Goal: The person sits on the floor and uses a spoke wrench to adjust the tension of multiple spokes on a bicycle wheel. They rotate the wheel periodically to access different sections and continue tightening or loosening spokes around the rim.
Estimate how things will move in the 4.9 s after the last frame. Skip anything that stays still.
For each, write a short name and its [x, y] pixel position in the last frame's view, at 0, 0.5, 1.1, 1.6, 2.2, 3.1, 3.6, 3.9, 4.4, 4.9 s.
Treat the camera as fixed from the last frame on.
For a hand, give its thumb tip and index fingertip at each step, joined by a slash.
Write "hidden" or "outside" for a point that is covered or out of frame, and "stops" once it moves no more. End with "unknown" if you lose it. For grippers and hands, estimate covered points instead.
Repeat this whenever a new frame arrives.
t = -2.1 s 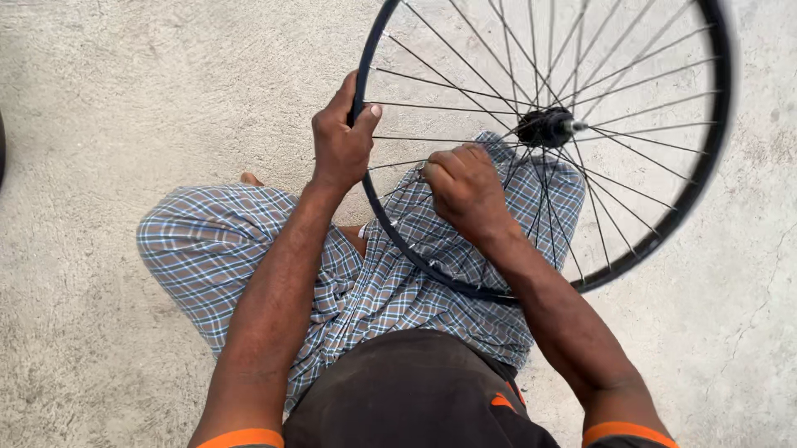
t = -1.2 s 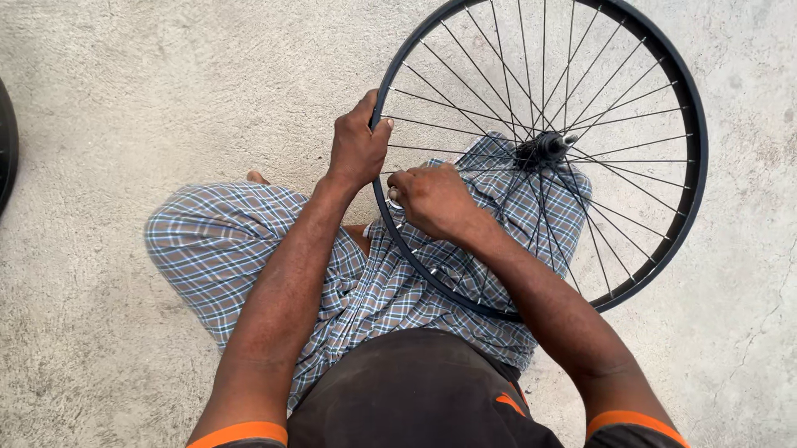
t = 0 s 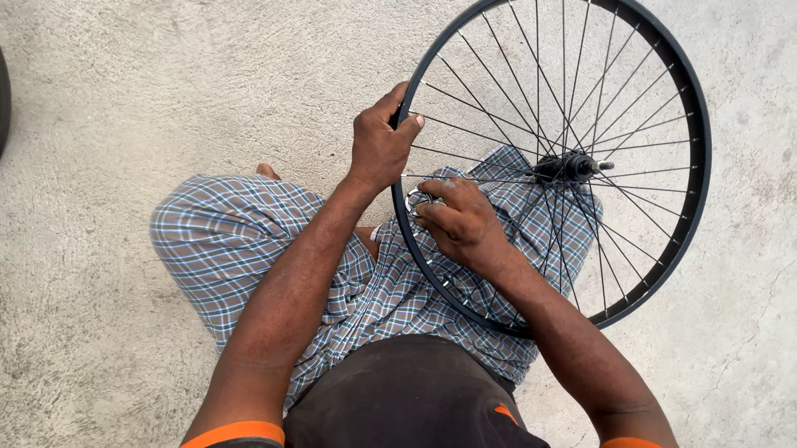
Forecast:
small round metal spoke wrench: [417, 202] [413, 199] [425, 206] [412, 196] [438, 225] [410, 223] [415, 228] [412, 225] [422, 241] [432, 258]
left hand: [420, 117]/[415, 81] [419, 116]/[415, 81] [423, 122]/[419, 86] [421, 121]/[416, 83] [419, 122]/[416, 83] [406, 127]/[406, 90] [411, 124]/[411, 90] stops
right hand: [419, 222]/[420, 210] [406, 199]/[407, 188] [437, 218]/[424, 204] [408, 193]/[417, 197] [435, 234]/[436, 220] [418, 238]/[415, 215] [415, 244]/[405, 221] [416, 228]/[415, 207] [475, 248]/[465, 240] [429, 260]/[427, 250]

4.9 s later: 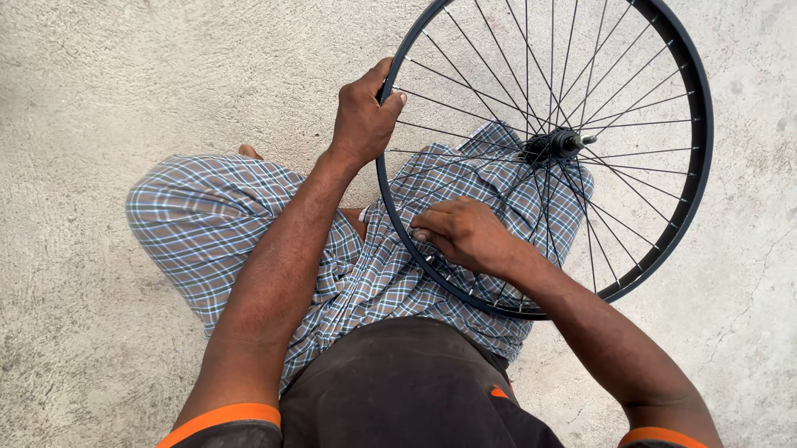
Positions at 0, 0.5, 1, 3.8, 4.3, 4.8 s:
small round metal spoke wrench: [421, 235] [420, 236] [548, 192] hidden hidden [453, 26]
right hand: [418, 237]/[416, 228] [423, 247]/[419, 237] [553, 189]/[543, 199] unknown

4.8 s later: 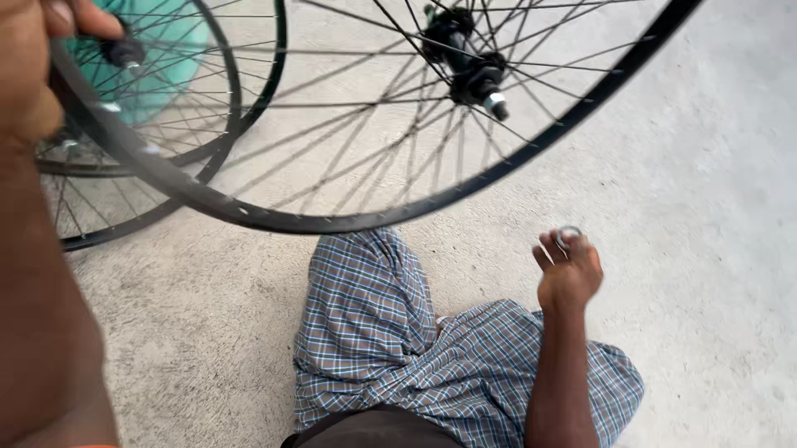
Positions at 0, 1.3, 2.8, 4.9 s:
black spoked bicycle wheel: hidden [619, 389] [629, 388] [599, 288]
small round metal spoke wrench: [568, 238] [715, 410] [573, 358] hidden
right hand: [586, 245]/[574, 243] [718, 424]/[706, 421] [568, 359]/[571, 361] [783, 275]/[736, 276]

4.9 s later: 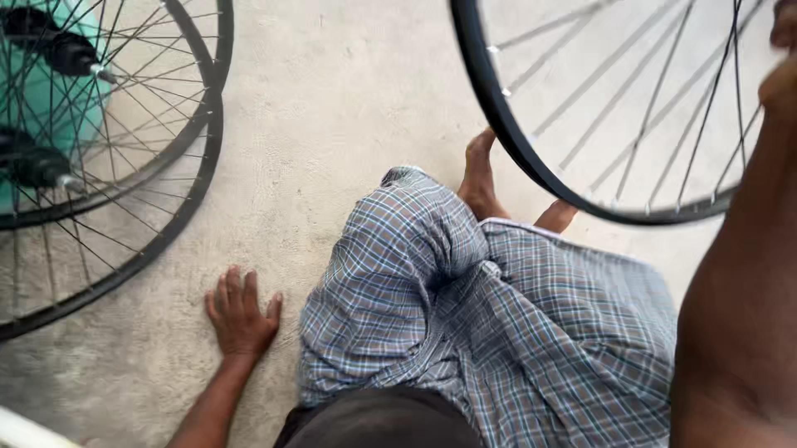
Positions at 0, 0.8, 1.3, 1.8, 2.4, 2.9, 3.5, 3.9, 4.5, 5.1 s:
black spoked bicycle wheel: [648, 62] [685, 155] [667, 270] [547, 361] [527, 343] [541, 356] [538, 351] [539, 361] [524, 372] [529, 374]
small round metal spoke wrench: hidden hidden [704, 339] [561, 403] [605, 398] [409, 333] [504, 336] [406, 381] [411, 351] [423, 365]
left hand: [278, 293]/[250, 267] [271, 327]/[263, 287] [263, 334]/[263, 306] [220, 199]/[223, 179] [435, 253]/[440, 218] [392, 260]/[393, 244] [425, 331]/[425, 330] [474, 217]/[481, 201] [409, 261]/[410, 234] [401, 305]/[406, 260]
right hand: outside [775, 189]/[749, 196] [739, 363]/[697, 359] [572, 410]/[557, 408] [597, 402]/[593, 394] [402, 336]/[414, 344] [496, 345]/[505, 332] [403, 390]/[413, 389] [399, 364]/[414, 357] [416, 371]/[428, 375]

